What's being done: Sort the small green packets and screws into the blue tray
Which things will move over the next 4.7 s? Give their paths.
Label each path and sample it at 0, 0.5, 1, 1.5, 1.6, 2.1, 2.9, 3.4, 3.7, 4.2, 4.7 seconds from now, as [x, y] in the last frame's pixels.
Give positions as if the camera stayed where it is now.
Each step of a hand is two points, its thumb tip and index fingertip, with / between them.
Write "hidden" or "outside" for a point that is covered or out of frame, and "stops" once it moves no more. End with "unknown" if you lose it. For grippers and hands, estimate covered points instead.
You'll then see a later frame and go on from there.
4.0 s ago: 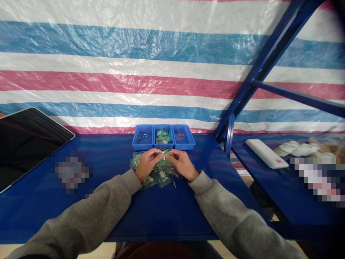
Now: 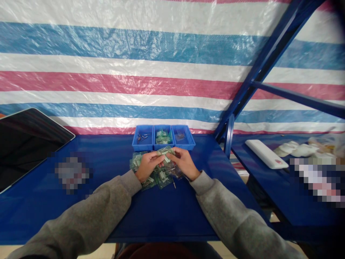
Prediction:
left hand: [165, 157]/[164, 162] [164, 156]/[161, 165] [165, 157]/[164, 159] [162, 154]/[160, 154] [162, 154]/[160, 155] [163, 156]/[160, 156] [162, 155]/[160, 157] [162, 155]/[160, 157] [163, 155]/[160, 158] stops

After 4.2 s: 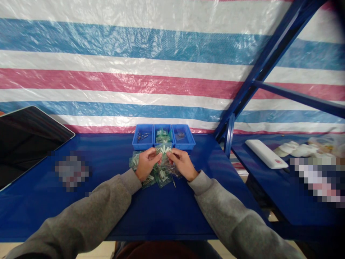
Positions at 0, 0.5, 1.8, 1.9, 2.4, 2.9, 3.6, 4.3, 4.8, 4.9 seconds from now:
small green packet with white parts: [164, 150] [164, 151] [163, 153] [164, 152] [164, 152] [164, 153] [164, 154] [164, 154] [166, 147] [165, 138]
left hand: [163, 155]/[160, 158] [164, 156]/[160, 160] [162, 154]/[162, 153] [162, 154]/[162, 152] [163, 155]/[162, 152] [162, 155]/[162, 156] [163, 155]/[163, 157] [165, 158]/[165, 158] [157, 151]/[154, 145] [154, 150]/[152, 145]
right hand: [168, 154]/[170, 161] [167, 154]/[167, 157] [167, 156]/[167, 156] [167, 155]/[167, 156] [166, 155]/[166, 156] [165, 156]/[165, 157] [168, 154]/[167, 155] [168, 154]/[169, 157] [168, 146]/[171, 150] [169, 139]/[170, 140]

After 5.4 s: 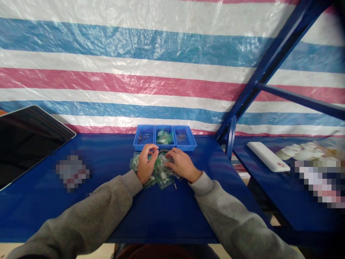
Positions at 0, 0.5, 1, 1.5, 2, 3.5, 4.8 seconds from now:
left hand: [157, 151]/[158, 149] [165, 156]/[166, 155] [165, 157]/[165, 155] [166, 158]/[165, 157] [165, 157]/[164, 155] [166, 158]/[164, 159] [162, 154]/[162, 154]
right hand: [166, 164]/[167, 159] [170, 154]/[169, 153] [169, 156]/[170, 157] [169, 155]/[170, 158] [169, 156]/[170, 157] [169, 155]/[169, 157] [172, 150]/[170, 152]

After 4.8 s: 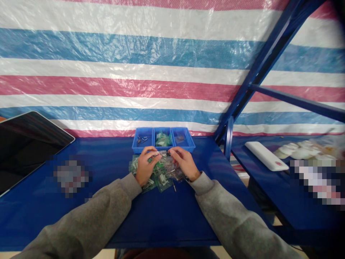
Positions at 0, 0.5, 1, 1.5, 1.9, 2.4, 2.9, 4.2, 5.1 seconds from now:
small clear plastic packet: [164, 154] [165, 156] [166, 157] [181, 143] stops
right hand: [171, 153]/[168, 155] [166, 159]/[168, 163] [167, 158]/[168, 161] [181, 146]/[182, 143] [167, 163]/[161, 159] [172, 153]/[169, 154] [168, 156]/[168, 157] [167, 157]/[169, 161] [167, 157]/[166, 158]

